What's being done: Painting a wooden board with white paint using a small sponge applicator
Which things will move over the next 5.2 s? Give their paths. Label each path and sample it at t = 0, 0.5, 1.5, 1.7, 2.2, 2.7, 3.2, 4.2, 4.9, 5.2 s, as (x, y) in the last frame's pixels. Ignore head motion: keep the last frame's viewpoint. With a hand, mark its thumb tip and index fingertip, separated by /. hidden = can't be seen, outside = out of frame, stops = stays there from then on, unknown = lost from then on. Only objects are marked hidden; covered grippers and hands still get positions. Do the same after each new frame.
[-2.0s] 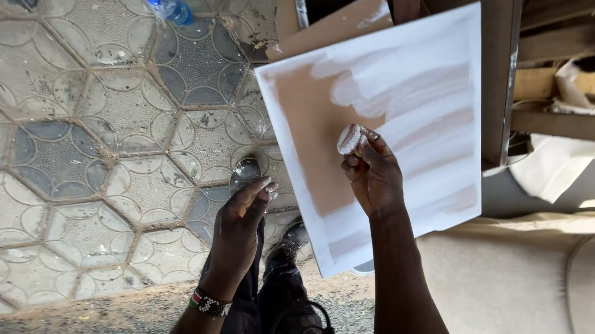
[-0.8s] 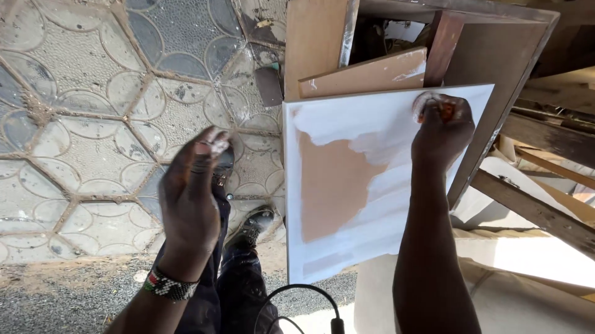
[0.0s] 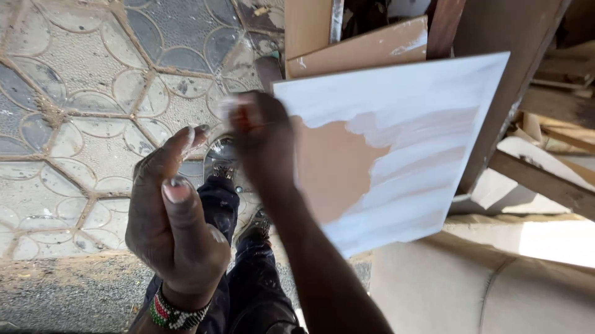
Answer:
small orange sponge applicator: (240, 114) (343, 134) (253, 144) (222, 107) (177, 82) (194, 141) (277, 198) (350, 247) (354, 249) (358, 250)
clear blue plastic bottle: outside outside outside outside (165, 80) (177, 177) (356, 322) (336, 251) (343, 253) (338, 247)
blue bottle cap with plastic film: outside outside outside outside (140, 73) (137, 203) outside (357, 258) (365, 257) (360, 242)
left hand: (174, 185)/(186, 136) (224, 196)/(229, 156) (168, 89)/(152, 70) (167, 56)/(141, 19) (149, 6)/outside (166, 178)/(149, 177) outside (355, 258)/(341, 249) (361, 258)/(353, 244) (358, 239)/(345, 227)
right hand: (255, 115)/(258, 97) (344, 140)/(341, 134) (247, 136)/(254, 135) (222, 105)/(245, 82) (183, 87)/(194, 75) (176, 198)/(181, 140) (320, 306)/(338, 280) (326, 255)/(345, 247) (329, 254)/(348, 248) (330, 254)/(348, 251)

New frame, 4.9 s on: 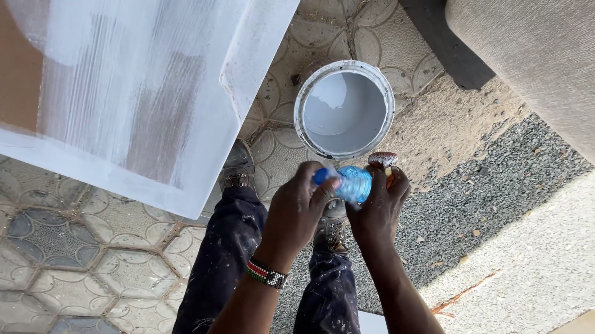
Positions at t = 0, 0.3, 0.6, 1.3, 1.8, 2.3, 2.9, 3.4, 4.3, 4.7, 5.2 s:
small orange sponge applicator: (384, 165) (390, 164) (387, 165) (387, 170) (386, 165) (359, 164) (351, 160) (352, 167) (296, 186) (271, 194) (163, 207)
clear blue plastic bottle: (353, 185) (361, 179) (362, 175) (362, 176) (362, 177) (333, 187) (328, 185) (328, 193) (311, 243) (256, 235) (152, 250)
blue bottle cap with plastic film: (321, 176) (289, 160) (271, 159) (276, 157) (281, 157) (303, 166) (300, 171) (300, 173) (263, 195) (198, 222) (67, 257)
left hand: (333, 179)/(325, 166) (294, 159)/(291, 153) (283, 155)/(272, 154) (269, 155)/(274, 150) (265, 155)/(276, 157) (304, 179)/(303, 150) (312, 177)/(302, 158) (307, 172)/(304, 165) (293, 186)/(294, 199) (209, 201)/(216, 209) (71, 230)/(66, 228)
right hand: (352, 197)/(368, 172) (350, 196)/(374, 176) (348, 198)/(373, 178) (347, 201)/(374, 182) (343, 195)/(371, 176) (323, 208)/(347, 179) (327, 206)/(341, 170) (328, 212)/(342, 173) (320, 258)/(301, 209) (261, 258)/(262, 199) (180, 274)/(165, 213)

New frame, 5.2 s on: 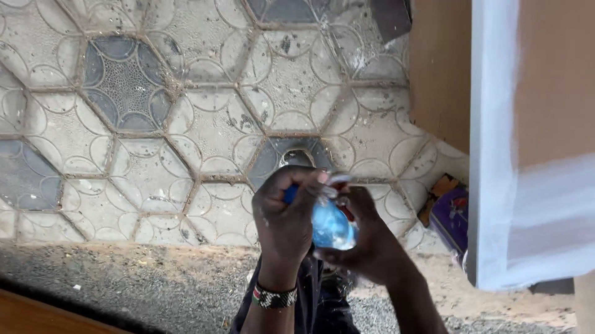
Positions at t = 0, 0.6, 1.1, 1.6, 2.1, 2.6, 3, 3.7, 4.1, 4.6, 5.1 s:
small orange sponge applicator: (340, 188) (311, 87) (338, 82) (323, 168) (379, 269) (398, 253) (383, 246) (375, 244) stops
clear blue plastic bottle: (329, 225) (300, 113) (295, 8) (297, 26) hidden hidden hidden hidden hidden hidden hidden
blue bottle cap with plastic film: (292, 194) (281, 116) (292, 9) (289, 18) hidden hidden hidden hidden hidden hidden hidden
open purple can of white paint: (454, 225) (454, 225) (454, 225) (454, 225) (454, 225) (443, 220) (458, 228) (427, 261) (415, 271) (423, 287) (425, 269)
left hand: (328, 181)/(328, 178) (296, 120)/(290, 91) (299, 25)/outside (316, 185)/(324, 199) (382, 272)/(387, 273) (402, 258)/(404, 250) (386, 251)/(386, 248) (372, 250)/(378, 242) (389, 255)/(391, 251) (374, 252)/(378, 248) (381, 255)/(380, 250)
right hand: (326, 256)/(331, 192) (293, 130)/(297, 94) (314, 92)/(329, 81) (320, 173)/(331, 168) (401, 284)/(395, 277) (493, 241)/(481, 231) (440, 253)/(454, 243) (436, 302)/(453, 270) (428, 311)/(440, 278) (443, 318)/(448, 290) (433, 309)/(445, 284)

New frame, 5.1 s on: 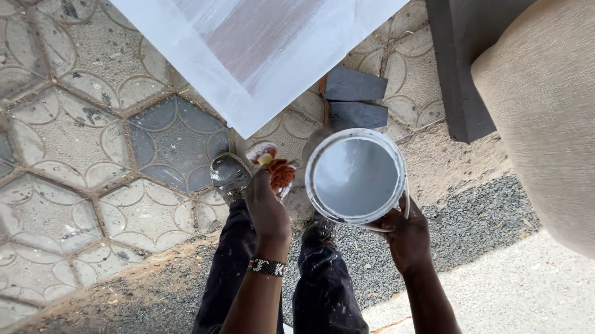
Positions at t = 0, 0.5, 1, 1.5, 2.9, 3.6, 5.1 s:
small orange sponge applicator: (271, 164) (271, 164) (276, 167) (278, 175) (259, 169) (272, 161) (312, 157)
open purple can of white paint: (355, 175) (339, 189) (345, 186) (345, 194) (332, 184) (346, 176) (398, 104)
left hand: (277, 173)/(279, 169) (269, 171)/(284, 164) (277, 174)/(282, 169) (280, 182)/(286, 177) (269, 180)/(264, 174) (269, 170)/(288, 163) (313, 162)/(318, 168)
right hand: (387, 220)/(390, 185) (382, 229)/(383, 187) (383, 227)/(384, 189) (383, 231)/(382, 196) (375, 216)/(369, 188) (382, 210)/(381, 183) (414, 154)/(419, 141)

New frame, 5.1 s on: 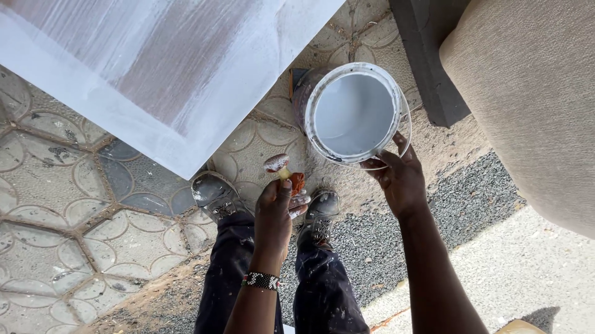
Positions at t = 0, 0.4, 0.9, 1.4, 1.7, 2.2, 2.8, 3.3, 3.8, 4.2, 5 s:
small orange sponge applicator: (284, 173) (337, 189) (359, 120) (362, 108) (370, 110) (350, 138) (358, 152) (350, 167) (362, 147) (369, 144) (367, 164)
left hand: (284, 180)/(293, 182) (336, 195)/(343, 200) (333, 180)/(336, 177) (326, 178)/(334, 170) (322, 176)/(332, 168) (325, 178)/(317, 160) (319, 177)/(317, 157) (323, 181)/(321, 153) (319, 180)/(315, 153) stops
right hand: (386, 153)/(391, 138) (347, 188)/(330, 185) (352, 125)/(360, 114) (357, 113)/(362, 111) (363, 113)/(365, 114) (360, 137)/(356, 133) (366, 141)/(366, 143) (356, 155)/(351, 153) (377, 157)/(368, 143) (375, 147)/(381, 136) (375, 154)/(367, 153)

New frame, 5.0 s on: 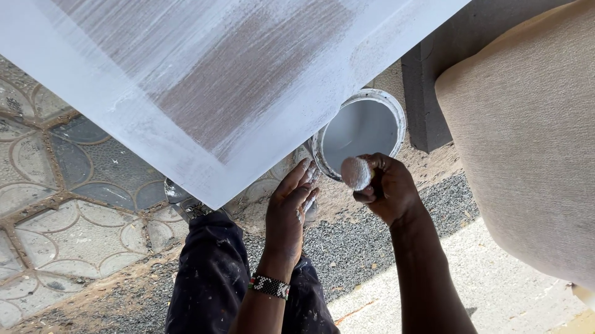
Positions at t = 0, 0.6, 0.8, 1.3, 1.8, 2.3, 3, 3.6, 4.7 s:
small orange sponge applicator: (358, 173) (340, 140) (326, 147) (337, 144) (347, 120) (346, 119) (340, 166) (342, 178) (349, 126)
left hand: (309, 188)/(306, 159) (313, 188)/(310, 158) (312, 188)/(309, 158) (307, 186)/(304, 158) (306, 187)/(304, 164) (308, 183)/(305, 160) (305, 178)/(306, 155) (304, 182)/(305, 164) (303, 178)/(309, 170)
right hand: (367, 164)/(359, 161) (345, 149)/(351, 149) (338, 151)/(349, 150) (343, 144)/(347, 136) (344, 126)/(350, 120) (345, 124)/(347, 129) (351, 157)/(347, 148) (352, 170)/(344, 167) (360, 126)/(362, 140)

